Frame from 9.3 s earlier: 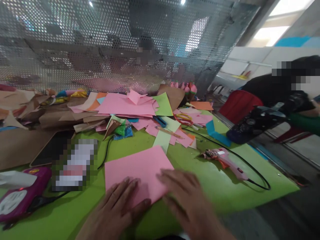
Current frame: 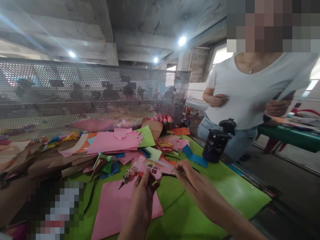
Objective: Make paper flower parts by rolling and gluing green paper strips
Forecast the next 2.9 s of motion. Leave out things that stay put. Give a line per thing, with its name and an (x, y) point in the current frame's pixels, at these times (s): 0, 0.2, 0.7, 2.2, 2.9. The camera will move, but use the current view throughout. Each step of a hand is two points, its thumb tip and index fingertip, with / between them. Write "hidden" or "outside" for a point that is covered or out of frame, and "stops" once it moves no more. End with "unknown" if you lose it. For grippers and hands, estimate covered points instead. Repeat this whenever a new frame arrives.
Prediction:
pink hot glue gun: (141, 169) (137, 169) (144, 168) (153, 173) (157, 173)
long translucent glue stick: (173, 168) (188, 177) (206, 177) (222, 185) (221, 187)
left hand: (151, 168)/(151, 170) (145, 169)/(146, 170) (149, 175)/(154, 172) (160, 182)/(162, 187) (165, 183)/(167, 195)
right hand: (177, 173)/(175, 173) (185, 176)/(183, 178) (190, 172)/(184, 170) (195, 176)/(189, 176) (195, 179)/(190, 182)

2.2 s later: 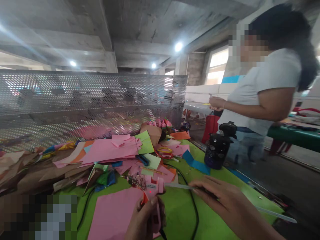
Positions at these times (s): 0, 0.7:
left hand: (156, 196)/(159, 201) (162, 197)/(165, 210)

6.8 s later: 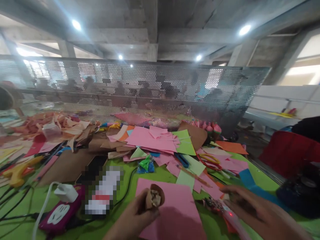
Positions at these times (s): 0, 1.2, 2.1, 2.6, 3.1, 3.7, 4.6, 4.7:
pink paper sheet: (170, 210) (170, 210) (167, 163) (171, 118) (152, 139) stops
brown rolled paper cone: (155, 198) (118, 186) (107, 185) (122, 189) (131, 191) (142, 194) (170, 192) (169, 193)
light green paper leaf piece: (138, 153) (141, 190) (134, 173) (131, 165) (131, 165) (142, 174) (144, 186) (144, 186)
left hand: (159, 212)/(159, 202) (131, 187)/(126, 188) (123, 181)/(120, 182) (135, 187)/(130, 186) unknown
right hand: (225, 202)/(218, 190) (146, 185)/(144, 180) (176, 149)/(174, 147) (175, 112)/(177, 112) (139, 154)/(133, 145) (153, 180)/(142, 167) (180, 207)/(173, 197) (181, 208)/(174, 198)

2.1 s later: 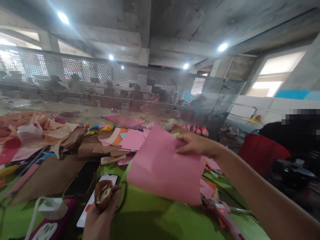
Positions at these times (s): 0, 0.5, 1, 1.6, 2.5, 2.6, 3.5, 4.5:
pink paper sheet: (165, 167) (165, 121) (147, 142) stops
brown rolled paper cone: (103, 194) (120, 197) (130, 198) (142, 200) (170, 196) (168, 197) (167, 206) (164, 199)
light green paper leaf piece: (132, 178) (128, 170) (128, 170) (141, 179) (141, 191) stops
left hand: (122, 189)/(117, 189) (135, 194)/(128, 193) unknown
right hand: (175, 152)/(172, 150) (170, 116)/(172, 116) (136, 158)/(129, 149) (152, 185)/(140, 172) (181, 210)/(174, 201) (181, 210)/(175, 201) (175, 223)/(170, 217) (177, 217)/(171, 204)

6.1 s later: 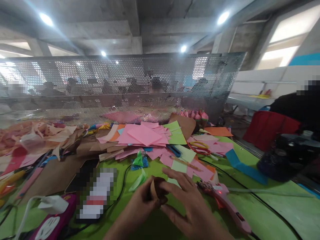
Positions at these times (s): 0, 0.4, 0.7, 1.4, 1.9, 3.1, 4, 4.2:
pink hot glue gun: (218, 191) (218, 191) (218, 191) (230, 192) (248, 194) (199, 194) stops
long translucent glue stick: (265, 193) (265, 193) (265, 193) (287, 203) (319, 219) (282, 230) (282, 229) (284, 231)
left hand: (167, 199)/(165, 186) (162, 195)/(160, 184) (163, 199)/(161, 185) (165, 203)/(162, 180) (166, 206)/(166, 185) stops
right hand: (165, 205)/(158, 191) (205, 191)/(199, 178) (238, 215)/(236, 204) unknown

